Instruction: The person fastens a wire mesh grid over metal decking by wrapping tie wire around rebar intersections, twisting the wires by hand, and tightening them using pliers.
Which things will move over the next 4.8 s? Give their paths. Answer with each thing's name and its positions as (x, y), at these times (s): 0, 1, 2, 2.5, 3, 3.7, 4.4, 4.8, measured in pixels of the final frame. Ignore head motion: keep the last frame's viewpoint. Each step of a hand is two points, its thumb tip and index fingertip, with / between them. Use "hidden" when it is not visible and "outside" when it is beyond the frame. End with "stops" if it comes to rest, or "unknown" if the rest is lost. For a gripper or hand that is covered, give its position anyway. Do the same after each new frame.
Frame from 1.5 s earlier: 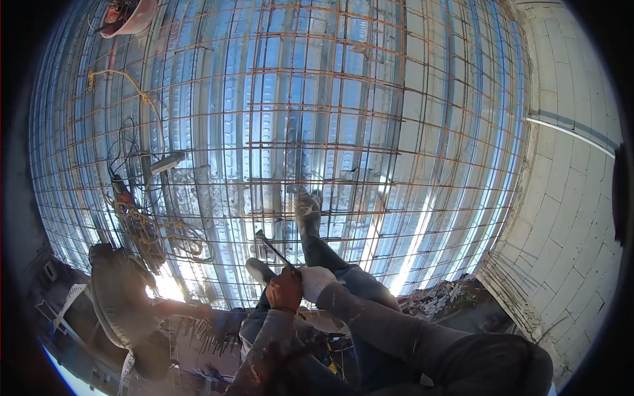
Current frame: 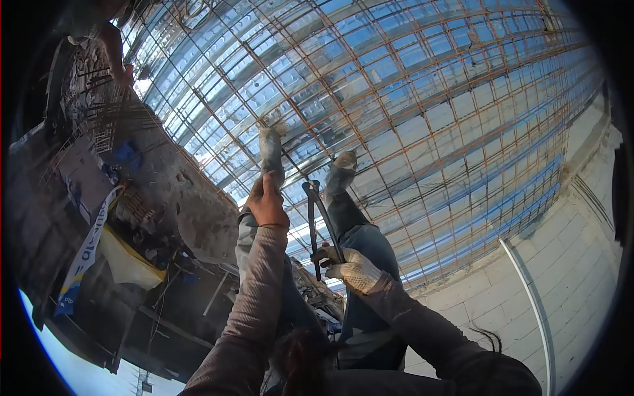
long-handled metal pliers: (313, 223) (397, 223) (316, 216) (298, 201) (295, 208) stops
thin tie wire: hidden hidden hidden hidden (231, 184) (234, 209) (224, 219) (220, 225)
left hand: (265, 174)/(275, 173) (277, 290)/(281, 284) (282, 250)/(281, 243) (267, 233)/(266, 225) (226, 195)/(225, 187) (238, 218)/(241, 209) (225, 222)/(225, 215) (218, 229)/(221, 224)
right hand: (328, 272)/(318, 258) (390, 246)/(391, 246) (337, 222)/(331, 215) (313, 201)/(309, 194) (251, 182)/(243, 183) (219, 201)/(217, 195) (223, 221)/(218, 219) (218, 227)/(212, 220)

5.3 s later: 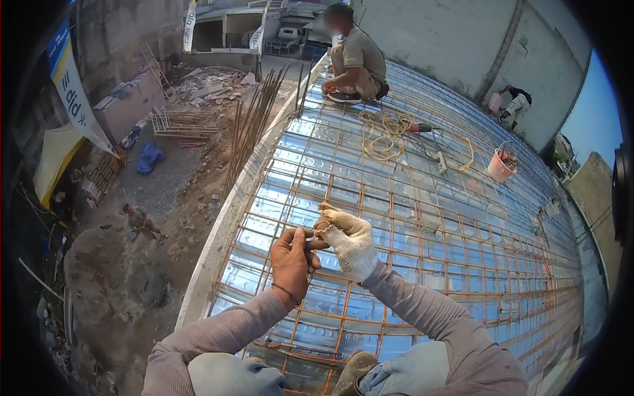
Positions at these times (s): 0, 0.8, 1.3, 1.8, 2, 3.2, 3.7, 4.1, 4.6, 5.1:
thin tie wire: (315, 232) (318, 245) (313, 247) (300, 260) (295, 258) (304, 279) (300, 264) (303, 257) (301, 260) (310, 242)
left hand: (300, 228)/(312, 235) (290, 203)/(289, 200) (275, 218)/(278, 219) (290, 228)/(279, 230) (279, 220)/(273, 225) (317, 250)/(319, 246) (268, 220)/(286, 231) (265, 223)/(278, 222) (281, 231)/(289, 218) (264, 230)/(283, 230)
right hand: (324, 228)/(319, 218) (323, 257)/(315, 256) (334, 247)/(322, 250) (327, 246)/(319, 249) (311, 277)/(306, 268) (301, 306)/(295, 304) (324, 269)/(321, 272) (315, 272)/(313, 278) (317, 274)/(313, 273) (334, 241)/(327, 245)

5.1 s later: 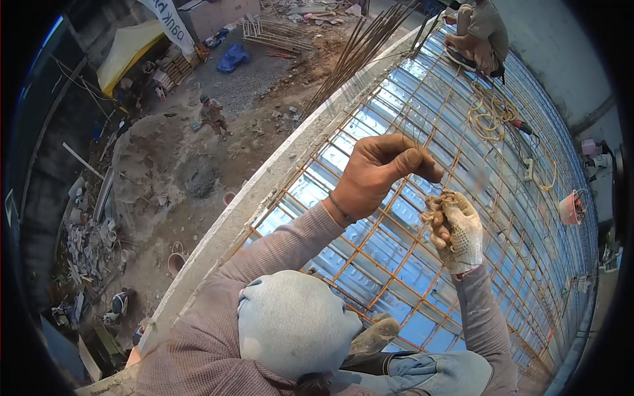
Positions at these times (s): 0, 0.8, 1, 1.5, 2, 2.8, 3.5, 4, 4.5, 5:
thin tie wire: (439, 188) (370, 171) (410, 188) (407, 181) (413, 186) (397, 185) (385, 188) (401, 183) (396, 193) (360, 224)
left hand: (413, 151)/(428, 161) (290, 85)/(307, 84) (322, 94)/(338, 93) (381, 110)/(392, 106) (368, 115)/(378, 121) (361, 82)/(375, 89) (333, 111)/(340, 117) (336, 103)/(339, 106) (334, 110)/(342, 112) (344, 109)/(359, 121)
right hand: (451, 197)/(441, 198) (491, 200)/(486, 196) (439, 227)/(466, 191) (417, 212)/(412, 211) (436, 207)/(431, 204) (405, 231)/(398, 235) (409, 248)/(410, 241) (476, 226)/(464, 227) (477, 233)/(463, 233) (367, 299)/(361, 297)

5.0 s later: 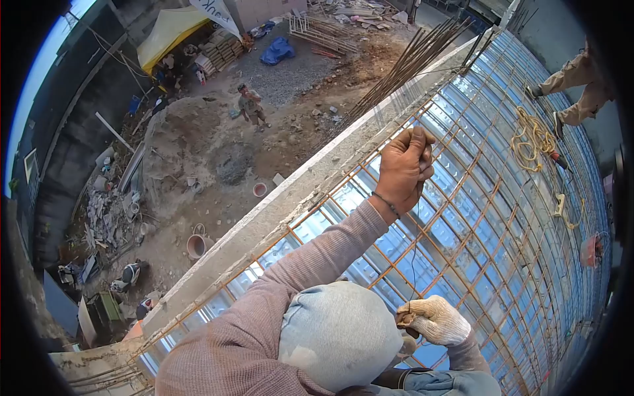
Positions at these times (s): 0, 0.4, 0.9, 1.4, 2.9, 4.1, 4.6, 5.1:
long-handled metal pliers: hidden hidden hidden hidden (385, 308) (385, 308) (385, 308) (366, 296)
thin tie wire: (415, 247) (417, 230) (435, 230) (431, 245) (428, 253) (443, 251) (409, 217) (336, 274)
left hand: (417, 127)/(430, 142) (409, 120)/(412, 140) (426, 128)/(435, 138) (446, 140)/(459, 158) (426, 151)/(438, 145) (440, 119)/(451, 118) (395, 150)/(401, 139) (334, 238)/(333, 233)
right hand: (405, 321)/(397, 317) (423, 296)/(415, 298) (442, 300)/(435, 299) (416, 306)/(406, 302) (416, 324)/(397, 330) (485, 251)/(483, 229) (413, 250)/(405, 254) (368, 307)/(361, 308)

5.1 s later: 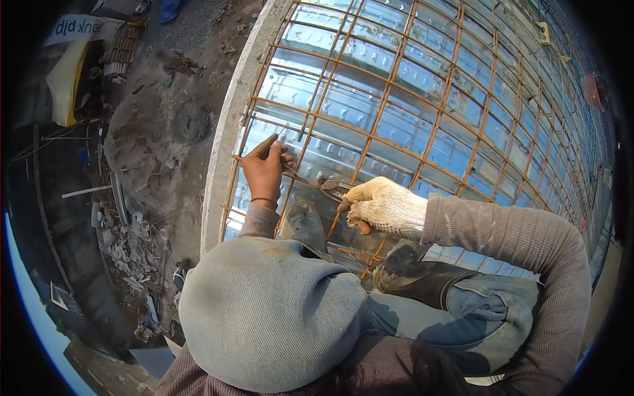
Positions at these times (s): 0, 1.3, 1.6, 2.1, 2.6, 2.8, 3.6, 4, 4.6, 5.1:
long-handled metal pliers: (346, 195) (347, 195) (345, 193) (359, 197) stops
thin tie wire: (305, 180) (309, 138) (299, 137) hidden hidden hidden (327, 117) (360, 132) (345, 138) (355, 111)
left hand: (279, 141)/(278, 135) (284, 127)/(286, 116) (274, 130)/(277, 119) (254, 134)/(256, 122) (260, 127)/(263, 114) (261, 125)/(266, 112) (285, 73)/(279, 63) (289, 82)/(293, 70) (298, 112)/(307, 101) (280, 116)/(294, 129)

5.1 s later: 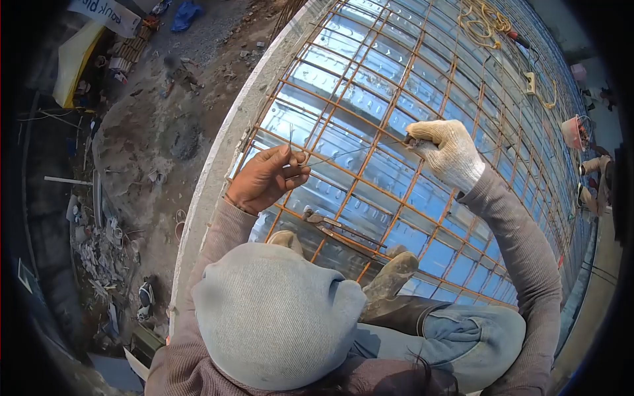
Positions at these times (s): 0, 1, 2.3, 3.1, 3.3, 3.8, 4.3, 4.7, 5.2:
thin tie wire: (352, 152) (354, 161) (323, 156) (341, 146) (328, 143) (317, 138) (319, 147) stops
left hand: (287, 147)/(296, 161) (287, 148)/(292, 152) (304, 148)/(312, 149) (300, 147)/(306, 150) (301, 145)/(306, 144) (300, 147)/(297, 147) stops
right hand: (416, 144)/(410, 131) (403, 166)/(400, 164) (378, 256)/(366, 233) (396, 111)/(381, 127) (349, 120)/(346, 131) (326, 128)/(318, 119) (319, 132)/(315, 129) (319, 134)/(318, 133) (325, 129)/(318, 126)

